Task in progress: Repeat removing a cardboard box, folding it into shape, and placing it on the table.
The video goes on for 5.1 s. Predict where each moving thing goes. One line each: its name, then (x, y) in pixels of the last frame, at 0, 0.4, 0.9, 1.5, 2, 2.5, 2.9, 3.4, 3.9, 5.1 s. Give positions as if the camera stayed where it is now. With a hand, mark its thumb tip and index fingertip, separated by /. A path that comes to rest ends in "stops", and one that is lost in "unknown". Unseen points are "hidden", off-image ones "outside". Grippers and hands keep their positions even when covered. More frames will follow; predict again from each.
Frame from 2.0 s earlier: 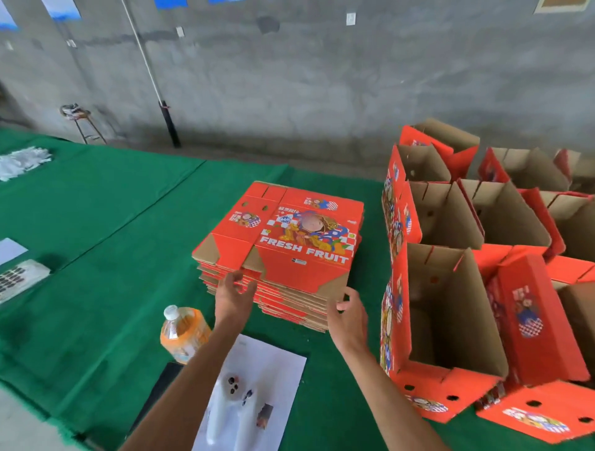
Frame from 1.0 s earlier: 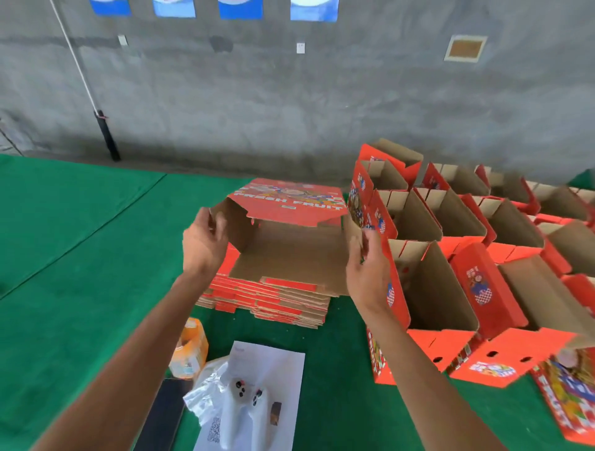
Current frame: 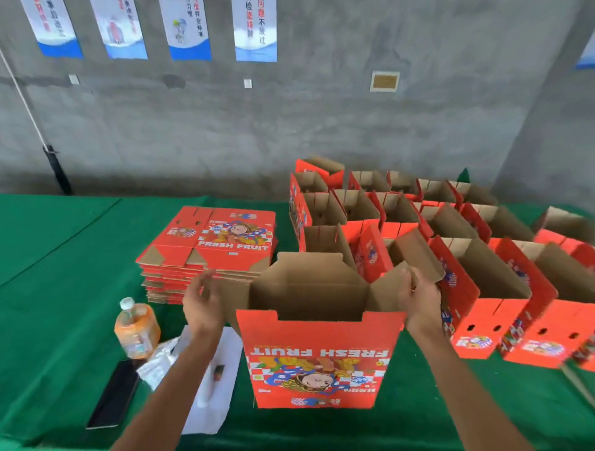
red Fresh Fruit cardboard box: (318, 335) (326, 353) (324, 352) (335, 352) (333, 359) (338, 357) (343, 363) (364, 387) (436, 371) (400, 326)
left hand: (213, 284)/(214, 273) (243, 310)/(261, 302) (253, 328)/(262, 315) (289, 341)/(321, 316) (309, 309)/(298, 295) (305, 307)/(294, 301) (309, 320)/(297, 311) (300, 348)/(300, 351) (419, 349)/(404, 323) (391, 356)/(378, 323)
right hand: (405, 271)/(399, 278) (432, 303)/(425, 313) (429, 299)/(427, 304) (362, 332)/(361, 290) (362, 328)/(361, 326) (400, 309)/(391, 329) (401, 343)/(398, 385) (422, 332)/(413, 347) (425, 386)/(427, 355) (394, 382)/(392, 363)

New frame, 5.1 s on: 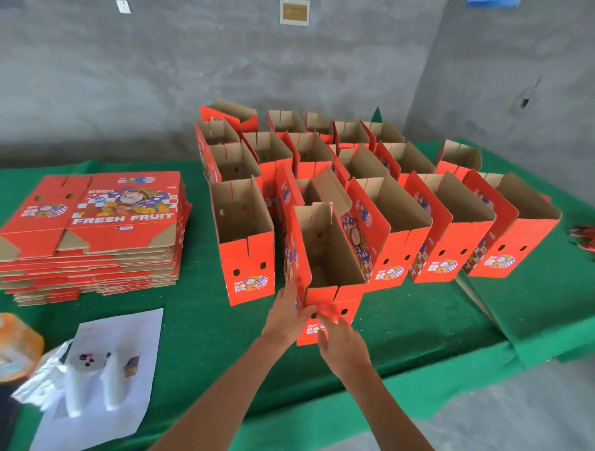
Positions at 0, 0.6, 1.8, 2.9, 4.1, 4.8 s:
red Fresh Fruit cardboard box: (93, 212) (93, 212) (39, 182) (197, 313) (199, 324) (201, 322)
left hand: (314, 306)/(300, 276) (103, 263)/(95, 251) outside (83, 271)/(90, 270) (135, 299)/(162, 274) (140, 265)/(151, 246)
right hand: (320, 329)/(317, 311) (139, 255)/(147, 241) (126, 145)/(128, 140) (274, 244)/(294, 218) (240, 259)/(242, 235) (227, 239)/(240, 267)

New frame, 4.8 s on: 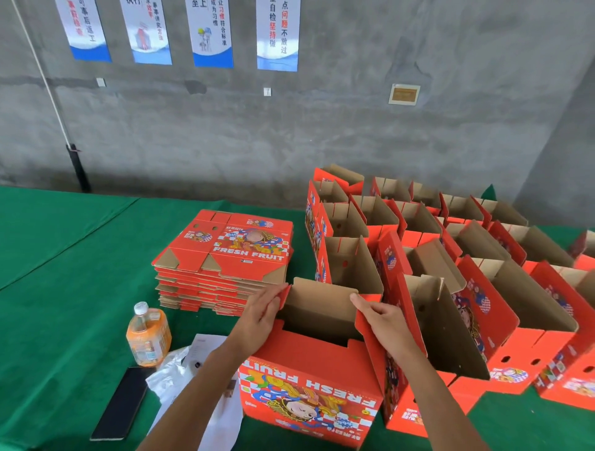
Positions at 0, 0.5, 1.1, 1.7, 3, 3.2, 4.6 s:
red Fresh Fruit cardboard box: (314, 367) (315, 370) (311, 386) (270, 368) (326, 191) (396, 187) (474, 203)
left hand: (276, 300)/(287, 286) (292, 335)/(282, 285) (303, 348)/(288, 307) (233, 319)/(228, 315) (322, 213)/(304, 189) (387, 208)/(369, 184) (369, 217)/(364, 206)
right hand: (355, 295)/(360, 324) (337, 320)/(352, 294) (326, 359)/(335, 328) (340, 328)/(335, 346) (325, 243)/(325, 216) (387, 234)/(390, 209) (392, 212)/(401, 200)

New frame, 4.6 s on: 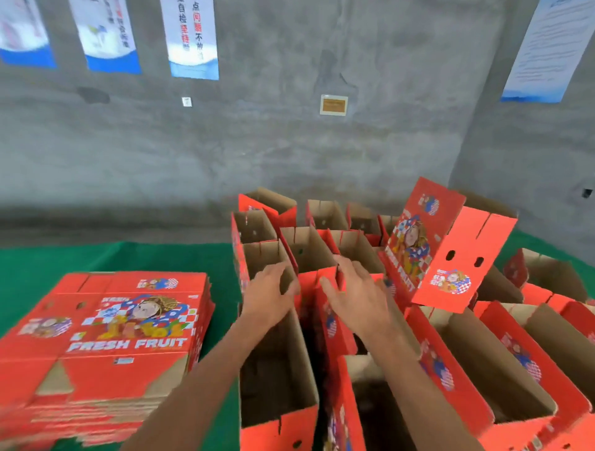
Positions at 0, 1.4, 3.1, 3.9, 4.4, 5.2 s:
red Fresh Fruit cardboard box: (107, 330) (115, 347) hidden hidden outside outside
left hand: (296, 281)/(289, 261) (3, 428)/(21, 373) unknown
right hand: (323, 278)/(334, 256) (144, 401)/(162, 383) unknown

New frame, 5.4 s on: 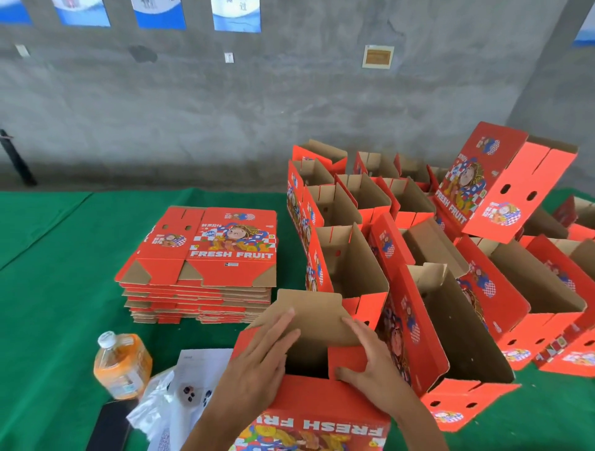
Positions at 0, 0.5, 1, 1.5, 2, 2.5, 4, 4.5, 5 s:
red Fresh Fruit cardboard box: (311, 386) (310, 400) (306, 392) (295, 393) (255, 388) (234, 391) (412, 171) (415, 163) (423, 163)
left hand: (284, 358)/(300, 333) (286, 334)/(278, 320) (304, 359)/(284, 319) (283, 332)/(268, 319) (216, 332)/(207, 337) (158, 353)/(161, 362) (423, 170)/(394, 159) (434, 148)/(420, 144) (421, 159)/(428, 158)
right hand: (335, 369)/(341, 316) (343, 353)/(343, 349) (337, 371)/(339, 340) (359, 327)/(345, 336) (314, 319)/(318, 349) (269, 331)/(296, 360) (410, 222)/(413, 197) (429, 188)/(429, 167) (427, 195)/(428, 173)

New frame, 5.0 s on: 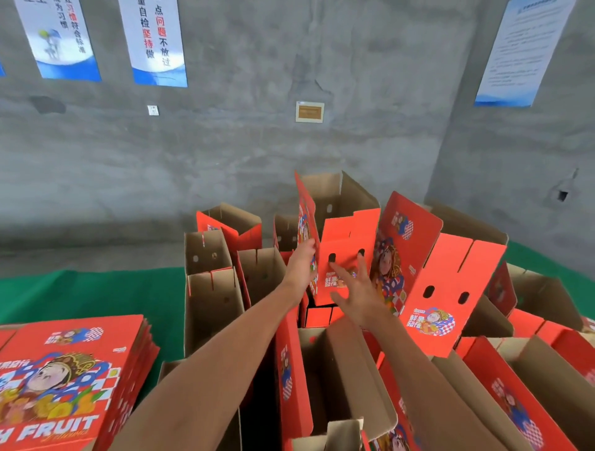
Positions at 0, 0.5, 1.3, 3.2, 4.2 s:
red Fresh Fruit cardboard box: (337, 237) (304, 252) stops
red Fresh Fruit cardboard box: (51, 381) (51, 381) (34, 395) outside outside
left hand: (317, 248)/(326, 244) (243, 296)/(249, 274) outside outside outside
right hand: (334, 293)/(333, 262) (261, 299)/(260, 278) outside outside outside

